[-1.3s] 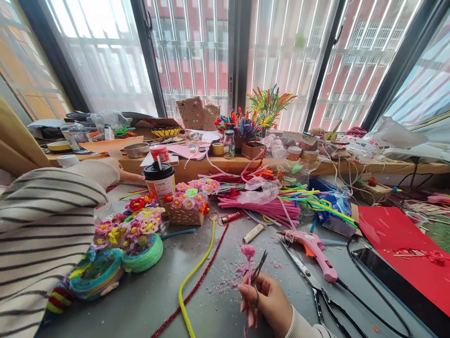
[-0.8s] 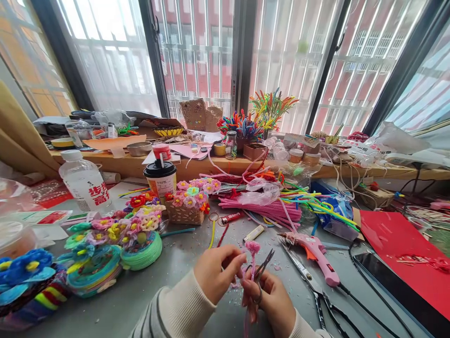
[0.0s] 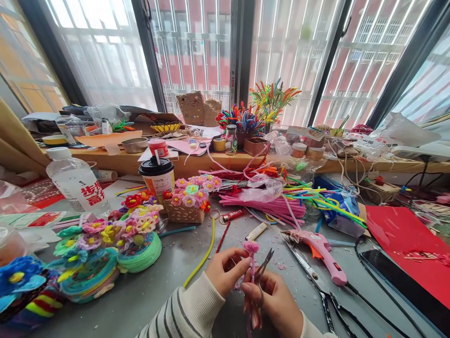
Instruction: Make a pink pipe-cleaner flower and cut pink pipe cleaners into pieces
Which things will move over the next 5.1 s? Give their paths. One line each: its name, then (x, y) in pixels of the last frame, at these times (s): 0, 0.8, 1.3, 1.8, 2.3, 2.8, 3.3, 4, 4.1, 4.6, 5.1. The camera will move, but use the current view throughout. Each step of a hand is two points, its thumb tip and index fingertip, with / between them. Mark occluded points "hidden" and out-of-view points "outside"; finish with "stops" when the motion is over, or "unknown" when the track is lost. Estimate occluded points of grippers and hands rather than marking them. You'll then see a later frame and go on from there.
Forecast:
pink pipe-cleaner flower with stem: (252, 266) (239, 255) (233, 253) (234, 249) (229, 249) (232, 253) (228, 250) stops
small metal scissors: (261, 270) (263, 271) (260, 275) (258, 274) (257, 276) (239, 297) (241, 300) (242, 296) (241, 295) (242, 296) (262, 277)
left hand: (252, 262)/(250, 264) (241, 250)/(235, 250) (239, 248)/(233, 246) (242, 251)/(233, 247) (235, 245)/(229, 242) (237, 249)/(231, 246) (234, 245)/(227, 242) stops
right hand: (246, 287)/(246, 290) (247, 282)/(248, 285) (243, 288)/(245, 290) (242, 291)/(243, 293) (248, 291)/(244, 310) outside (230, 325)/outside (244, 331)/outside (242, 333)/outside (231, 316)/(258, 330) (247, 290)/(246, 305)

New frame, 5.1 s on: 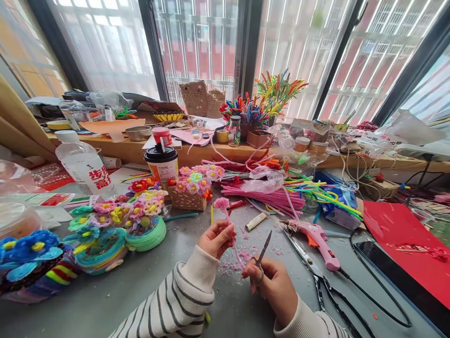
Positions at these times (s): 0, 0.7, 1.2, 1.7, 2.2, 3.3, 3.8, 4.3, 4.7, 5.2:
pink pipe-cleaner flower with stem: (231, 233) (237, 227) (237, 229) (239, 230) (240, 229) (236, 229) (231, 223) (233, 224) (226, 222) (228, 225)
small metal scissors: (260, 258) (264, 256) (262, 257) (262, 261) (262, 260) (261, 254) (253, 257) (242, 276) (241, 270) (242, 278)
left hand: (235, 228)/(230, 227) (249, 245)/(244, 240) (247, 244)/(243, 239) (249, 245)/(244, 241) (250, 247)/(245, 239) (247, 240)/(242, 239) (237, 231)/(237, 229) (239, 233)/(239, 231) (234, 228)/(233, 227) (233, 228)/(234, 231)
right hand: (247, 268)/(245, 282) (249, 261)/(246, 271) (248, 263)/(244, 269) (248, 267)/(246, 271) (248, 265)/(245, 268) (248, 261)/(248, 270) (258, 282)/(237, 286) (242, 307)/(241, 323) (236, 295)/(251, 318) (238, 308)/(250, 319)

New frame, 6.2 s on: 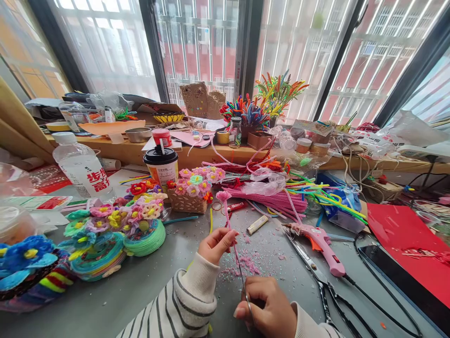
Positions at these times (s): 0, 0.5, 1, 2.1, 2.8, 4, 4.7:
pink pipe-cleaner flower with stem: (229, 226) (230, 228) (229, 228) (231, 229) (228, 227) (232, 228) (239, 230)
small metal scissors: (243, 280) (243, 282) (243, 284) (244, 279) (245, 275) (258, 262) (265, 262)
left hand: (236, 233)/(236, 236) (236, 234)/(237, 236) (235, 232)/(234, 234) (238, 234)/(238, 236) (234, 232)/(235, 232) (239, 236)/(237, 239) (252, 249)/(248, 246)
right hand: (236, 311)/(253, 322) (239, 311)/(248, 323) (237, 308)/(254, 324) (246, 311)/(246, 326) (239, 300)/(252, 325) (243, 278)/(249, 295) (250, 268)/(247, 272)

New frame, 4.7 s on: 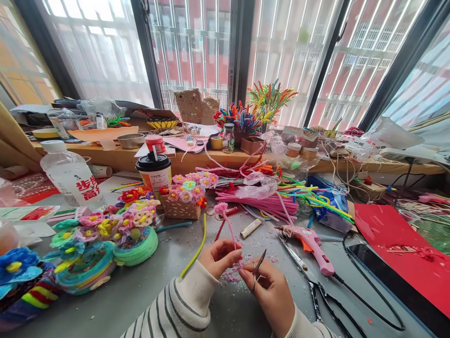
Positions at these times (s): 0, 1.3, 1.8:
small metal scissors: (257, 267) (242, 279) (235, 286)
left hand: (244, 253)/(241, 251) (233, 242)/(229, 240) (235, 243)/(229, 242)
right hand: (243, 272)/(240, 278) (240, 310)/(230, 319) (235, 326)/outside

